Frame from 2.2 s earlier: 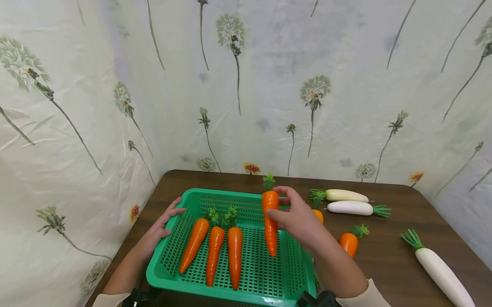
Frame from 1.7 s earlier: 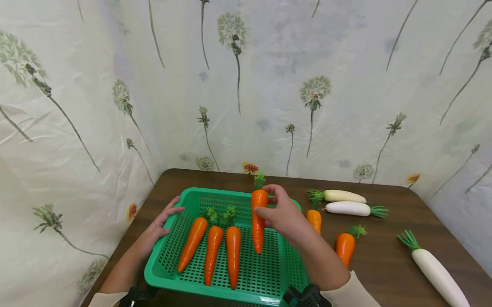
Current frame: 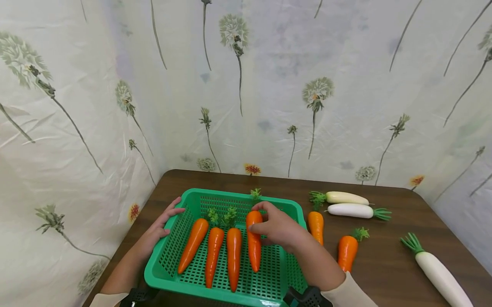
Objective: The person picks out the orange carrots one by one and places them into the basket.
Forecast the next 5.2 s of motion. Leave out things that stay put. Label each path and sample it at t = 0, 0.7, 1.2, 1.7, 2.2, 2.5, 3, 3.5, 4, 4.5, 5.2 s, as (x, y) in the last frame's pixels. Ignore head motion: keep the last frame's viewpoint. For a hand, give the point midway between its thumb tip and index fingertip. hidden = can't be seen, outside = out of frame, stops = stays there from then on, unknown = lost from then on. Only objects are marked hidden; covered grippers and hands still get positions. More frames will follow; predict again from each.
orange toy carrot: (254, 239) (255, 240) (249, 259) (255, 263) stops
right hand: (259, 216) (259, 218) (260, 219) (260, 219) (267, 216) (271, 214) (285, 213) (298, 213) (317, 213) (327, 218) (342, 228)

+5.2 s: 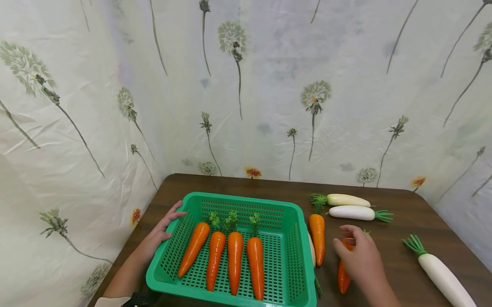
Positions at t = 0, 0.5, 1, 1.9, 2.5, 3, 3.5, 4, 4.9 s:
right hand: (343, 229) (352, 233) (358, 236) (354, 237) (356, 240) (358, 242) (357, 239) (355, 239) (349, 238)

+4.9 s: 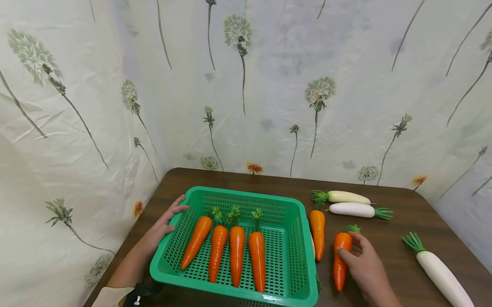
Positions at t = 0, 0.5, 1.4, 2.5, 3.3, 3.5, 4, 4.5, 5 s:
orange toy carrot: (341, 258) (333, 256) (327, 247) (307, 238) (294, 233) (292, 233) (286, 231) (283, 231) (278, 232)
right hand: (348, 235) (340, 232) (335, 222) (316, 212) (303, 206) (300, 206) (294, 206) (289, 207) (285, 208)

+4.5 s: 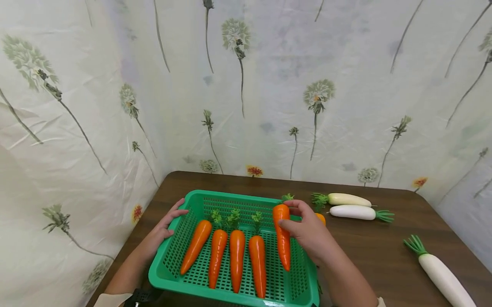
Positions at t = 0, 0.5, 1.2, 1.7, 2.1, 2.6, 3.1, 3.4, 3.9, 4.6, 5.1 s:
orange toy carrot: (283, 235) (278, 236) (275, 239) (266, 242) (276, 265) stops
right hand: (289, 210) (285, 211) (282, 214) (282, 213) (283, 214) (284, 215) (288, 215) (291, 215) (310, 212) (322, 215) (327, 219)

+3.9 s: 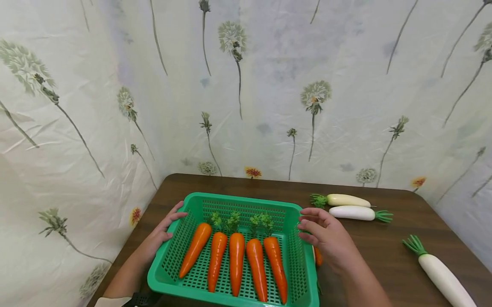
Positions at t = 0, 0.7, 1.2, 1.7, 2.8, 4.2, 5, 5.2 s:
lighter orange toy carrot: (317, 249) (317, 249) (317, 249) (317, 249) (316, 237) stops
right hand: (308, 213) (320, 216) (325, 220) (327, 223) (326, 226) (328, 227) stops

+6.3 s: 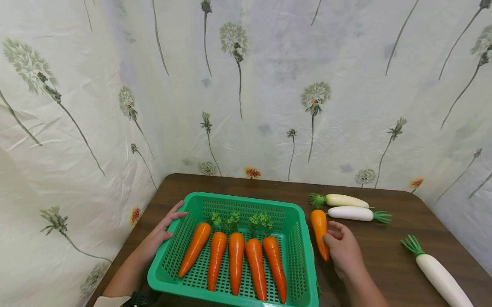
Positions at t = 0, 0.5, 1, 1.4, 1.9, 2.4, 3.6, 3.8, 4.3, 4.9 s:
lighter orange toy carrot: (321, 233) (320, 231) (320, 230) (319, 227) (317, 227) (315, 225) (315, 223) (315, 223) (314, 221) (308, 222)
right hand: (332, 226) (331, 226) (330, 224) (330, 222) (329, 220) (327, 219) (327, 215) (327, 214) (325, 212) (319, 212)

